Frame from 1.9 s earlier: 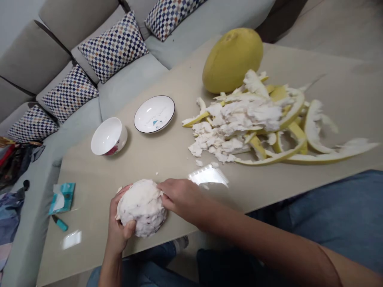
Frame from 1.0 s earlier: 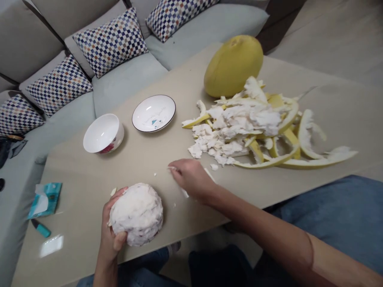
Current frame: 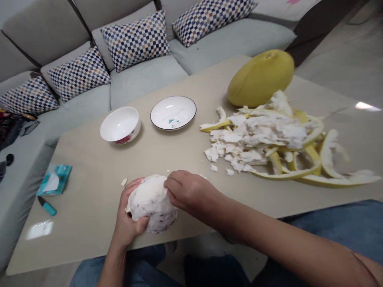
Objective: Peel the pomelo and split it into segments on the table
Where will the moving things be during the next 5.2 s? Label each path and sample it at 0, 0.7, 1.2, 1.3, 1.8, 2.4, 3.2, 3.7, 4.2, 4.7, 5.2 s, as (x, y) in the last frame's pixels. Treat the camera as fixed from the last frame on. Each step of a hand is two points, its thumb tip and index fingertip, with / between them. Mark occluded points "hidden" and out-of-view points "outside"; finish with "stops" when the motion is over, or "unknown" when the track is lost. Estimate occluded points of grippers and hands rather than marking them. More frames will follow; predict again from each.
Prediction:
left hand: (149, 217)/(140, 187) (147, 219)/(140, 186) (148, 219)/(140, 186) (149, 218)/(141, 186) (150, 218)/(141, 186) (151, 222)/(142, 188) (153, 224)/(140, 185) (155, 220)/(141, 189) stops
right hand: (171, 189)/(170, 192) (189, 156)/(181, 158) (175, 192)/(168, 190) (167, 199)/(163, 198) (168, 193)/(167, 194) (168, 180)/(163, 182) (166, 198)/(162, 194) (166, 195)/(161, 197) (164, 196)/(164, 195) (164, 196)/(163, 190) (162, 187)/(162, 187)

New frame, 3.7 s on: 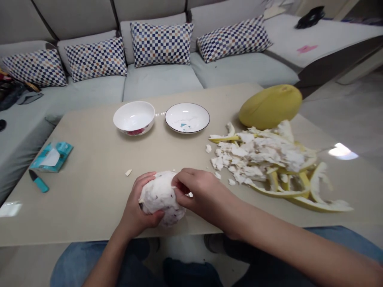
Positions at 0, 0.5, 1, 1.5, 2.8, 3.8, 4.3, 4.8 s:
peeled white pomelo: (163, 198) (164, 197) (166, 199) (166, 199) (167, 199) (180, 209) stops
left hand: (165, 210)/(155, 179) (165, 211)/(157, 179) (166, 211)/(157, 181) (166, 209)/(158, 179) (170, 217)/(156, 184) (180, 223)/(176, 202) (179, 221)/(177, 200) (178, 224)/(174, 203)
right hand: (180, 189)/(175, 190) (178, 189)/(178, 189) (179, 189)/(176, 184) (177, 181)/(176, 181) (181, 188)/(188, 189) (203, 202)/(202, 203) (203, 198)/(199, 200) (210, 188)/(204, 190)

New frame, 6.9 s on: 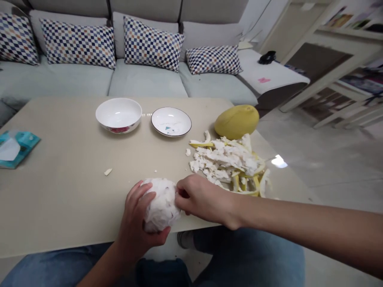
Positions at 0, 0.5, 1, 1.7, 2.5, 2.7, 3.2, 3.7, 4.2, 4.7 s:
right hand: (181, 200)/(182, 208) (177, 205)/(182, 206) (185, 204)/(183, 207) (215, 175)/(206, 176) (199, 187)/(198, 193) (175, 222)/(180, 207) (182, 209)/(180, 204) (180, 209)/(176, 197) (182, 210)/(180, 198) (181, 210)/(182, 196)

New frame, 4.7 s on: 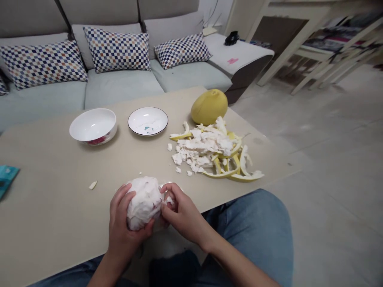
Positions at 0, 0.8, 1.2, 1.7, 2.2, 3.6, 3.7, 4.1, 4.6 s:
peeled white pomelo: (144, 203) (145, 203) (147, 199) (145, 202) (143, 200) (136, 195) (137, 196) (136, 195) (133, 196)
flat piece of white pith: hidden (167, 198) (166, 191) (167, 190) (212, 137) hidden hidden hidden hidden
left hand: (148, 212)/(135, 192) (148, 211)/(135, 192) (147, 207)/(136, 189) (146, 209)/(134, 192) (142, 206)/(130, 186) (136, 199)/(121, 179) (137, 201)/(122, 180) (134, 200)/(119, 180) (131, 198)/(117, 179)
right hand: (160, 207)/(161, 194) (165, 202)/(163, 199) (172, 191)/(168, 192) (179, 187)/(175, 188) (219, 134)/(211, 137) (158, 188)/(156, 189) (159, 189)/(157, 192) (158, 189)/(156, 191) (155, 189)/(157, 190)

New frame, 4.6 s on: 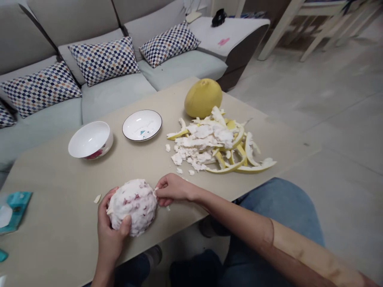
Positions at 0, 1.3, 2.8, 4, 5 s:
peeled white pomelo: (133, 207) (138, 210) (146, 210) (141, 212) (143, 211)
left hand: (130, 211)/(115, 193) (137, 215)/(121, 194) (148, 222)/(135, 198) (151, 222)/(131, 196) (151, 223)/(133, 195)
right hand: (155, 197)/(157, 198) (196, 150)/(188, 147) (169, 188)/(163, 189) (152, 198)/(154, 203) (145, 194)/(138, 196)

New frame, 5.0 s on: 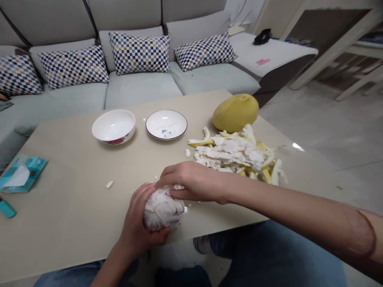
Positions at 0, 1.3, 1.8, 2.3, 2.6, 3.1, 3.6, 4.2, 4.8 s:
peeled white pomelo: (163, 208) (162, 205) (164, 210) (165, 208) (165, 208) (164, 206) (166, 206) (167, 204) (177, 197)
left hand: (167, 223)/(156, 190) (166, 220)/(152, 188) (168, 224)/(153, 190) (167, 224)/(153, 191) (168, 224)/(154, 191) (168, 222)/(154, 191) (168, 223)/(154, 190) (157, 218)/(157, 183) (180, 209)/(171, 177)
right hand: (169, 192)/(160, 192) (167, 189)/(173, 193) unknown

